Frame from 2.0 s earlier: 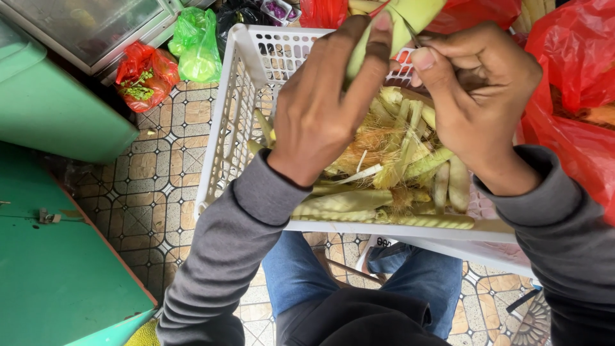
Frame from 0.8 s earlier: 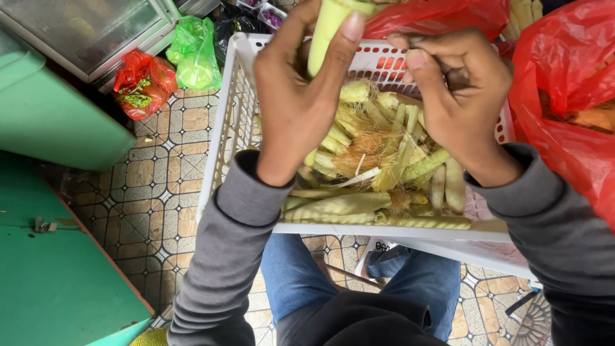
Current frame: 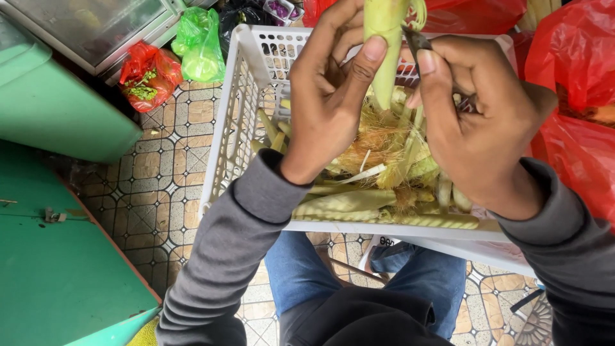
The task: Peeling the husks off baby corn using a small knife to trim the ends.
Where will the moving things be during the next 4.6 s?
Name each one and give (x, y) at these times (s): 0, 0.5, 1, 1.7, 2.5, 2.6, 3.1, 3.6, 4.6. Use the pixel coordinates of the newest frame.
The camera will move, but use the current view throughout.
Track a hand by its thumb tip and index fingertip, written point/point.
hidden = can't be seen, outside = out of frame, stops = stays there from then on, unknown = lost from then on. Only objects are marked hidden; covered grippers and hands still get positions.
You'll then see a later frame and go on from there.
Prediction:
black utility knife: (416, 42) (397, 56) (419, 75) (447, 98) (477, 60) (476, 59) (474, 64) (488, 68) (456, 94)
baby corn ear: (384, 40) (370, 40) (297, 14) (398, 36) (415, 51) (414, 52) (419, 53) (427, 27) (415, 2)
pale green corn husk: hidden hidden hidden hidden hidden hidden (372, 77) (364, 53) (363, 41)
left hand: (381, 47)/outside (365, 42)/(357, 4) unknown
right hand: (427, 54)/(424, 57) (402, 68)/(405, 70) (382, 77)/(377, 77) (418, 54)/(409, 5) (426, 58)/(430, 64) (429, 59)/(427, 56) (448, 48)/(440, 6) outside/(526, 7) (455, 9)/(462, 22)

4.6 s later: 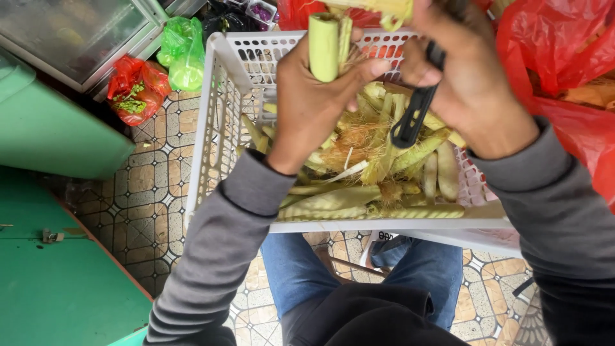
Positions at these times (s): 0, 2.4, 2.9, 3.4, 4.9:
baby corn ear: hidden hidden hidden (460, 69) (420, 106)
pale green corn husk: (324, 48) (340, 83) (322, 90) stops
left hand: (379, 69)/(360, 39) (323, 97)/(323, 73) (400, 101)/(434, 90) (456, 89)/(451, 76) (415, 122)/(426, 90)

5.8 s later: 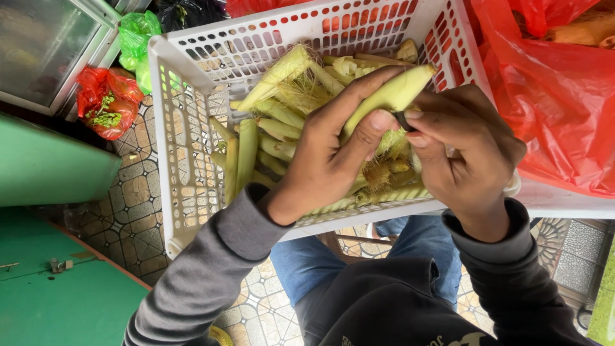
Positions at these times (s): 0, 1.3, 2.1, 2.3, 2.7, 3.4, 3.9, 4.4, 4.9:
black utility knife: (404, 120) (422, 120) (432, 115) (453, 110) (439, 112) (423, 110) (429, 112) (432, 104) (434, 103)
baby corn ear: (389, 98) (399, 106) (405, 103) (423, 102) (407, 92) (396, 95) (404, 102) (405, 92) (411, 96)
left hand: (388, 119)/(398, 69) (401, 130)/(405, 79) (411, 128)/(393, 78) (416, 143)/(400, 84) (397, 125)/(393, 69) (387, 117)/(389, 72) (385, 117)/(397, 80) (411, 120)/(394, 76) (424, 138)/(400, 78)
right hand: (412, 131)/(419, 118) (429, 134)/(438, 120) (439, 126)/(449, 113) (455, 112)/(461, 103) (455, 130)/(459, 111) (432, 122)/(435, 107) (438, 117)/(437, 104) (437, 114)/(441, 98) (439, 114)/(445, 99)

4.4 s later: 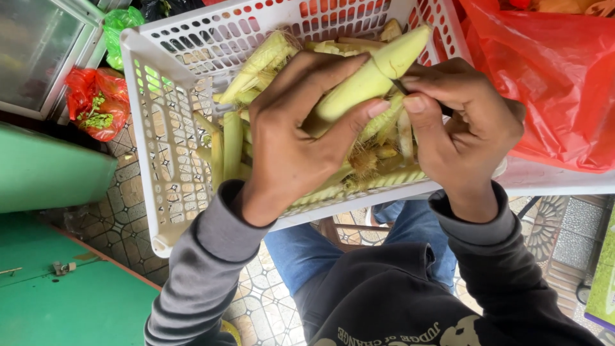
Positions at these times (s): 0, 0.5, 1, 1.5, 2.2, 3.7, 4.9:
black utility knife: (404, 88) (405, 87) (404, 87) (427, 89) (415, 75) (402, 83) (407, 79)
baby corn ear: (373, 77) (380, 80) (377, 75) (362, 47) (368, 49) (377, 69) (370, 62)
left hand: (382, 106)/(359, 60) (398, 124)/(367, 62) (387, 107)/(376, 55) (365, 80)/(354, 34) (363, 80)/(357, 36) (360, 89)/(366, 53) (374, 86)/(355, 51)
right hand: (408, 98)/(413, 82) (411, 98)/(416, 82) (407, 95)/(415, 81) (396, 86)/(403, 65) (409, 79)/(410, 60) (404, 87)/(410, 74) (408, 85)/(409, 73)

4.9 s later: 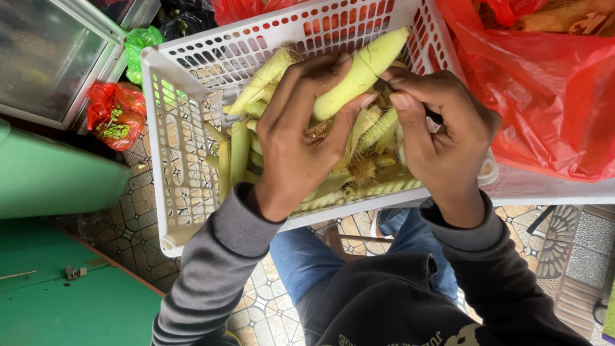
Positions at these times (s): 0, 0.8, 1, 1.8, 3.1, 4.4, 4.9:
black utility knife: (394, 88) (385, 84) (386, 86) (363, 105) (346, 91) (430, 54) (423, 63)
baby corn ear: (360, 74) (353, 75) (355, 75) (314, 67) (309, 64) (365, 46) (360, 56)
left hand: (366, 95)/(346, 64) (354, 93)/(340, 60) (351, 94)/(343, 62) (333, 100)/(306, 37) (328, 97)/(291, 33) (361, 83)/(357, 28) (339, 65)/(347, 28)
right hand: (395, 94)/(396, 83) (392, 87)/(392, 78) (391, 88)/(393, 79) (361, 96)/(358, 80) (358, 95)/(351, 90) (379, 27)/(386, 11) (381, 49)/(384, 18)

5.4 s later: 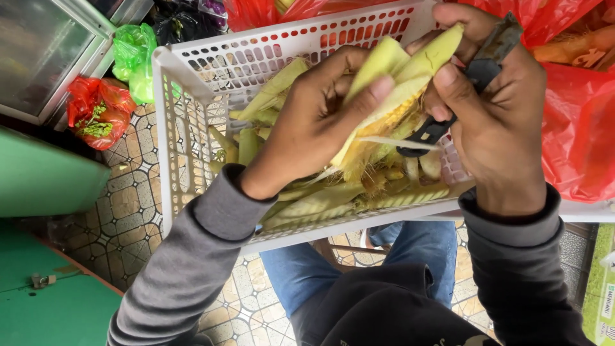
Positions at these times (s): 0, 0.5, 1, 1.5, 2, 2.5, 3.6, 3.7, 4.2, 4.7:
black utility knife: (469, 82) (460, 89) (446, 88) (459, 87) (471, 85) (485, 80) (479, 90) (492, 84) (450, 92) (460, 86)
baby corn ear: (402, 85) (398, 92) (394, 96) (409, 83) (428, 86) (439, 85) (460, 70) (482, 63) (416, 94) (412, 97)
pale green corn husk: hidden (363, 81) (358, 80) (334, 71) (366, 111) (373, 107) (358, 96) (350, 95) (361, 101) (347, 83)
left hand: (390, 94)/(389, 79) (374, 88)/(369, 93) (378, 85)/(376, 81) (356, 69)/(372, 87) (405, 146)/(417, 124) (405, 138)/(410, 143) (388, 113)/(369, 143) (368, 112)/(361, 136) (397, 108)/(385, 115) (390, 103)/(405, 81)
right hand: (440, 66)/(441, 16) (429, 78)/(428, 32) (411, 77)/(415, 38) (447, 65)/(430, 37) (466, 60)/(453, 40) (492, 45)/(469, 68) (534, 20)/(516, 16) (554, 16)/(545, 13) (449, 69)/(425, 37) (450, 74)/(438, 37)

